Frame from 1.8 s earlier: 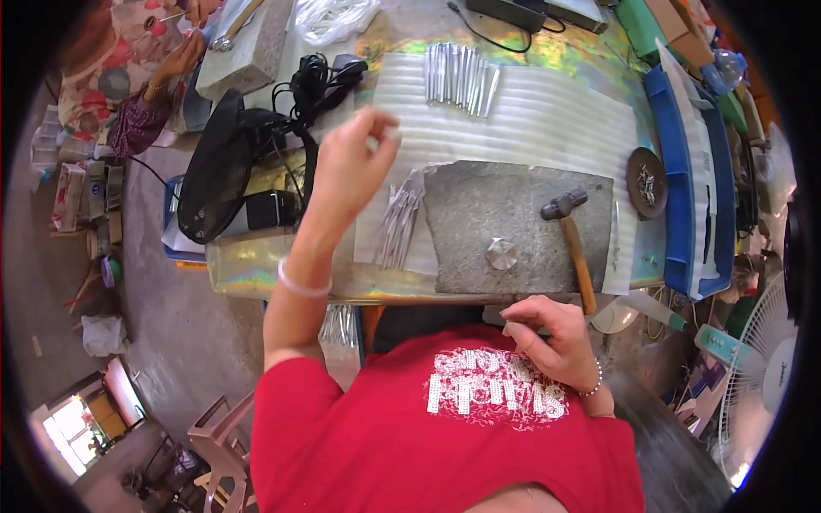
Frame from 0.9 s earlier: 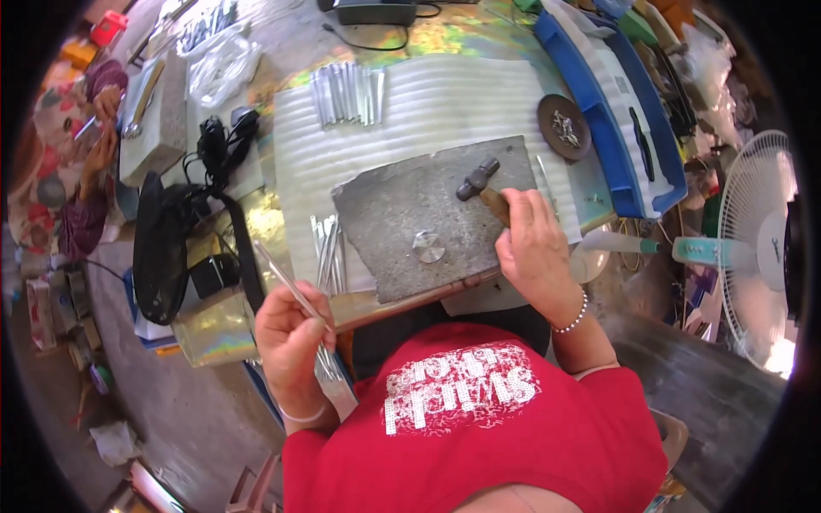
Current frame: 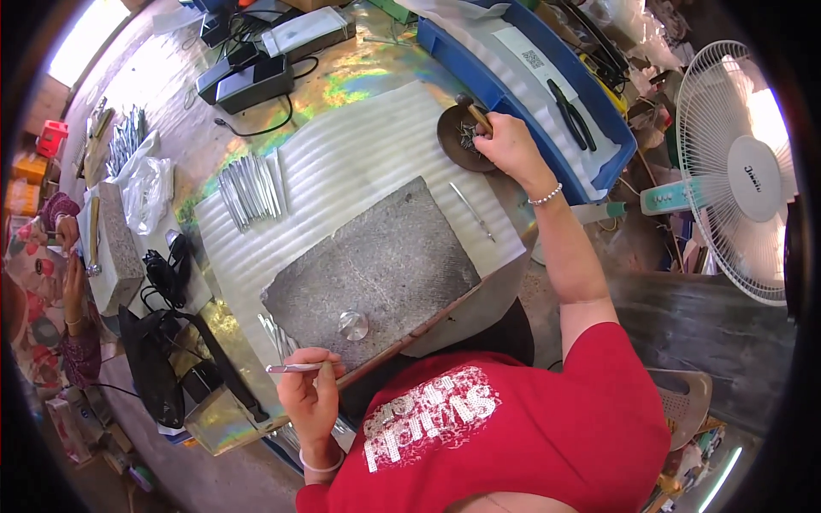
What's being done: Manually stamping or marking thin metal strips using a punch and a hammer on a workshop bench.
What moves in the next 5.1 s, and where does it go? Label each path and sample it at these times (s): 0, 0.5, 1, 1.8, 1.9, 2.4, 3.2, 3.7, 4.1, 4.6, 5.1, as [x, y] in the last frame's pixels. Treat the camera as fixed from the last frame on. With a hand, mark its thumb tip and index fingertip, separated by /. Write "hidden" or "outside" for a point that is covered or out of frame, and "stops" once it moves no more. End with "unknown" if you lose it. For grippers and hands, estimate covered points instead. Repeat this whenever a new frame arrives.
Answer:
ball-peen hammer with wooden handle: [481, 119] [477, 116] [475, 183] [390, 304] [390, 305] [410, 286] [405, 291] [403, 293] [403, 293] [409, 316] [370, 364]
thin silver metal strip: [301, 367] [304, 363] [307, 361] [325, 342] [326, 354] [315, 343] [311, 347] [314, 349] [311, 350] [375, 361] [381, 346]
tiny metal pin: hidden hidden hidden [382, 349] [383, 346] [370, 337] hidden hidden hidden hidden hidden
left hand: [326, 363]/[322, 355] [329, 359]/[327, 352] [323, 369]/[308, 342] [351, 351]/[356, 331] [361, 355]/[361, 340] [337, 344]/[340, 333] [341, 337]/[345, 332] [341, 336]/[347, 332] [340, 337]/[346, 332] [351, 348]/[360, 328] [370, 343]/[368, 336]
right hand: [481, 135]/[485, 131] [482, 134]/[488, 129] [463, 216]/[463, 211] [397, 348]/[389, 333] [395, 345]/[389, 331] [405, 306]/[402, 301] [406, 313]/[399, 302] [404, 314]/[397, 302] [404, 314]/[396, 302] [397, 342]/[396, 326] [407, 376]/[378, 344]

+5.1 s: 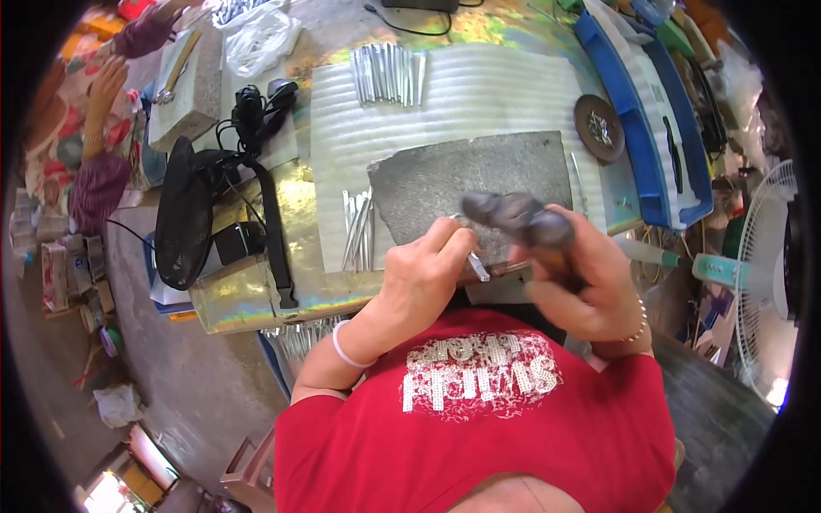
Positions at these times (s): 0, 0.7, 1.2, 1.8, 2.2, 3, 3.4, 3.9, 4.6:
ball-peen hammer with wooden handle: [539, 240] [537, 282] [655, 363] [519, 191] [516, 200] stops
thin silver metal strip: [475, 262] [470, 247] [480, 249] [390, 203] [406, 204] [511, 247] [519, 255] [519, 265] [514, 266]
thin silver metal strip with pointed tip: [579, 182] [579, 182] [579, 182] [579, 182] [577, 172] [548, 283] [534, 256] [533, 265] [528, 263]
left hand: [462, 256]/[469, 245] [456, 246]/[467, 240] [459, 245]/[468, 241] [415, 213]/[432, 215] [449, 230]/[435, 186] [510, 267]/[525, 247] [503, 275]/[507, 259] [505, 286]/[505, 273] [507, 292]/[505, 280]
right hand: [529, 285]/[524, 236] [564, 321]/[555, 265] [582, 365]/[591, 308] [537, 219]/[532, 177] [582, 179]/[587, 161] [557, 267]/[547, 256] [524, 263]/[531, 247] [519, 275]/[529, 256] [522, 270]/[528, 261]

